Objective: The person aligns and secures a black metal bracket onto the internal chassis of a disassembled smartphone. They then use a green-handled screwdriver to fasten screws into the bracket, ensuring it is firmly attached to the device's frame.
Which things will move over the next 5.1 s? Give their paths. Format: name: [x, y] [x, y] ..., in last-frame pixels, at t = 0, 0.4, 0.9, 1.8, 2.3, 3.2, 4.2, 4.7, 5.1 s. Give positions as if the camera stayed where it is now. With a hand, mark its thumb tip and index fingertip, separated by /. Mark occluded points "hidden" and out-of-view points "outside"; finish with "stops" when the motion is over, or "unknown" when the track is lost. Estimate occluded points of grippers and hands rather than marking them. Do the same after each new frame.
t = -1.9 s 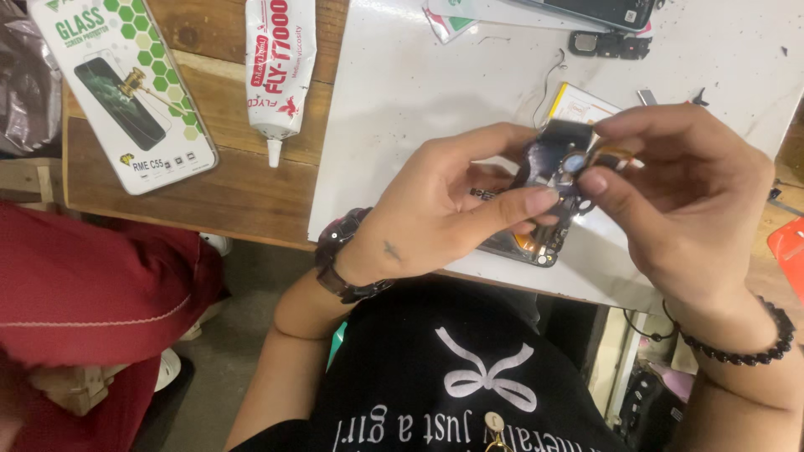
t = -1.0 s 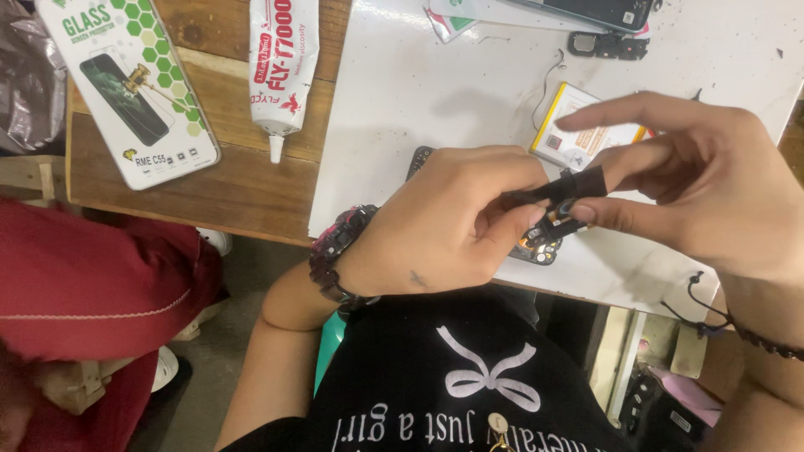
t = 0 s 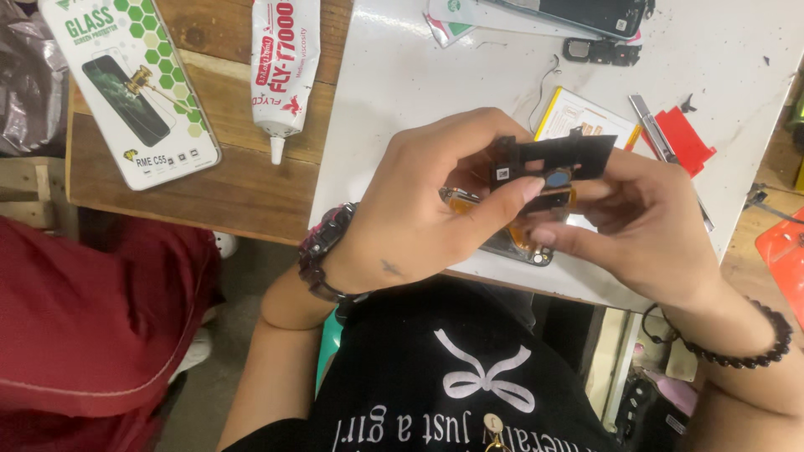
black metal bracket with round sensor: [550, 172] [543, 169] [526, 173] [534, 171] [555, 168] [571, 166] [576, 162] [585, 169] [588, 172]
left hand: [533, 183]/[526, 165] [530, 185]/[527, 157] [500, 172]/[513, 146] [510, 178]/[517, 145] [539, 194]/[545, 146] [555, 203]/[557, 144] [553, 184]/[551, 144] [562, 202]/[559, 157] [563, 195]/[561, 157]
right hand: [543, 235]/[537, 168] [565, 204]/[564, 186] [546, 207]/[545, 202] [563, 202]/[567, 193] [577, 186]/[586, 179] [574, 191]/[591, 191] [582, 201]/[600, 195] [589, 194]/[609, 188] [591, 197]/[610, 191]

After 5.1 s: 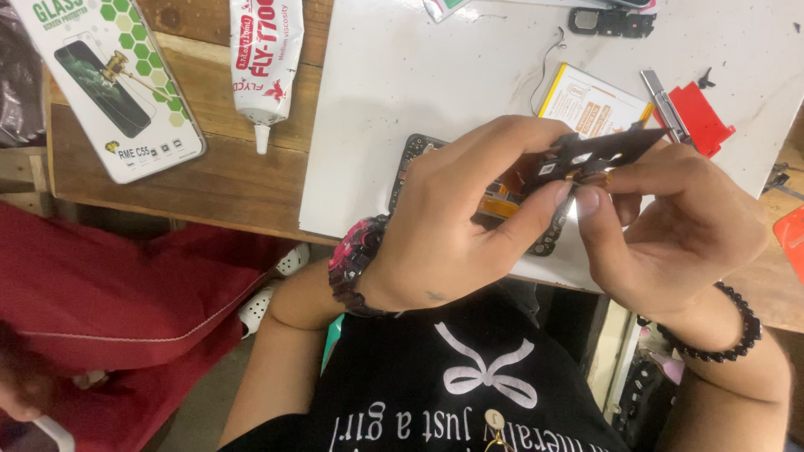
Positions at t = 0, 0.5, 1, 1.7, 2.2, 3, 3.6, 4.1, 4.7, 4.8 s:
black metal bracket with round sensor: [590, 161] [585, 173] [570, 165] [576, 185] [589, 211] [601, 234] [580, 233] [594, 233] [591, 225] [592, 225]
left hand: [563, 187]/[561, 146] [563, 193]/[564, 169] [546, 187]/[542, 158] [552, 202]/[548, 164] [559, 224]/[564, 182] [566, 236]/[582, 199] [550, 253]/[570, 196] [562, 253]/[589, 198] [571, 240]/[566, 197] [571, 240]/[564, 193]
right hand: [594, 186]/[615, 180] [580, 201]/[612, 187] [580, 207]/[592, 187] [584, 209]/[591, 178] [580, 230]/[587, 221] [595, 245]/[587, 229] [569, 246]/[565, 215] [576, 241]/[586, 232] [573, 252]/[572, 227] [577, 249]/[574, 228]

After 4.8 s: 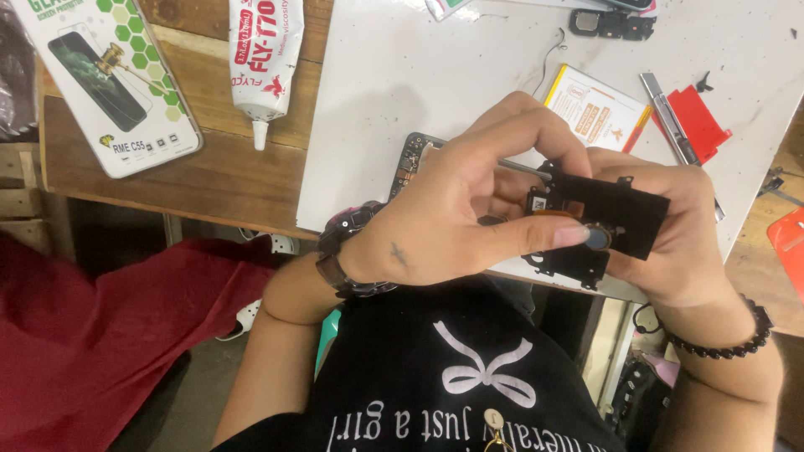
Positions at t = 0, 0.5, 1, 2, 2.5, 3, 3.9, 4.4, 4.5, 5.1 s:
black metal bracket with round sensor: [595, 226] [605, 235] [611, 254] [598, 207] [578, 177] [573, 155] [588, 162] [600, 186] [603, 186] [591, 204]
left hand: [576, 240]/[570, 193] [560, 238]/[573, 194] [567, 253]/[557, 211] [557, 233]/[564, 205] [556, 194]/[545, 178] [552, 181]/[538, 172] [559, 189]/[561, 163] [544, 223]/[579, 194] [548, 218]/[581, 185] [539, 217]/[560, 189]
right hand: [579, 250]/[576, 229] [594, 253]/[589, 232] [593, 246]/[583, 238] [595, 219]/[607, 205] [569, 214]/[643, 154] [565, 189]/[591, 174] [572, 183]/[595, 170] [597, 198]/[665, 141] [597, 202]/[651, 136] [619, 205]/[611, 190]

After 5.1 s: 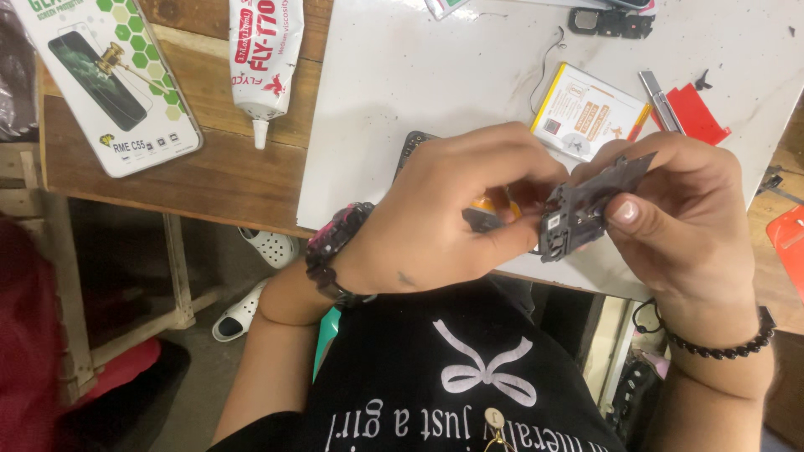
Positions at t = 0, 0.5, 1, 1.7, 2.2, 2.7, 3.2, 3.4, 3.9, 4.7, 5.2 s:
black metal bracket with round sensor: [590, 207] [602, 213] [618, 208] [614, 186] [608, 195] [599, 201] [564, 178] [531, 182] [507, 173] [442, 177] [444, 169]
left hand: [539, 220]/[559, 193] [564, 239]/[569, 219] [580, 236]/[584, 215] [558, 216]/[582, 175] [541, 228]/[552, 204] [551, 215]/[557, 191] [539, 206]/[544, 167] [511, 195]/[523, 145] [483, 185]/[488, 145] [435, 171]/[418, 140] [439, 170]/[415, 139]
right hand: [619, 208]/[610, 193] [624, 210]/[622, 199] [634, 202]/[632, 188] [644, 181]/[646, 173] [630, 193]/[626, 183] [633, 200]/[620, 182] [589, 194]/[599, 172] [548, 201]/[547, 170] [527, 188]/[524, 163] [487, 230]/[459, 212] [475, 227]/[465, 207]

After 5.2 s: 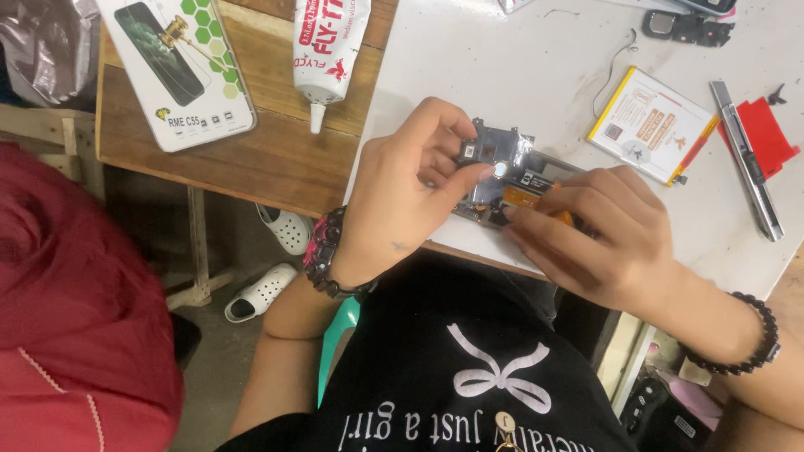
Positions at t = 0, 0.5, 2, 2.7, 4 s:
black metal bracket with round sensor: [494, 167] [548, 193] [553, 224] [553, 215] [477, 182]
left hand: [490, 168]/[468, 134] [513, 195]/[508, 175] [509, 217]/[523, 170] [501, 218]/[499, 144] [447, 174]/[465, 150]
right hand: [516, 229]/[513, 209] [544, 251]/[533, 242] [557, 280]/[580, 272] [574, 258]/[571, 233] [527, 238]/[491, 216]

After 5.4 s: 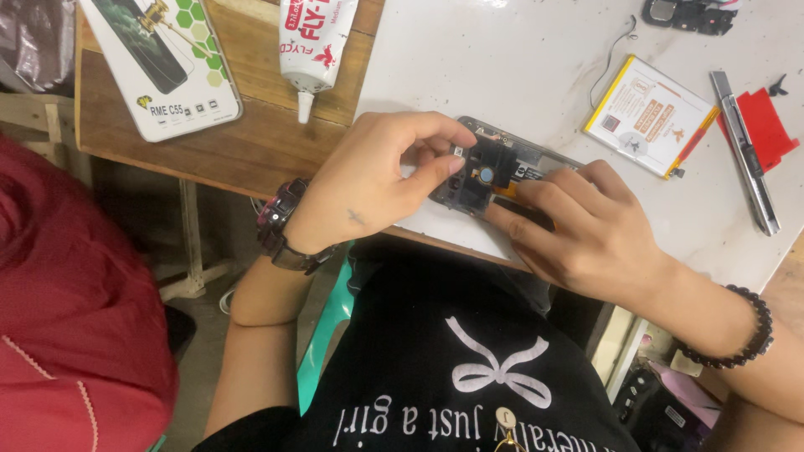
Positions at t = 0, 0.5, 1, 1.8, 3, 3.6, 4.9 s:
left hand: [459, 164]/[471, 139] [463, 164]/[473, 137] [463, 169]/[475, 137] [464, 175]/[480, 143] [442, 212]/[473, 131] [442, 206]/[483, 113] [443, 209]/[470, 125]
right hand: [514, 233]/[487, 205] [519, 232]/[497, 212] [518, 235]/[496, 217] [503, 238]/[488, 218] [482, 230]/[479, 206] [488, 240]/[477, 201] [507, 241]/[476, 207]

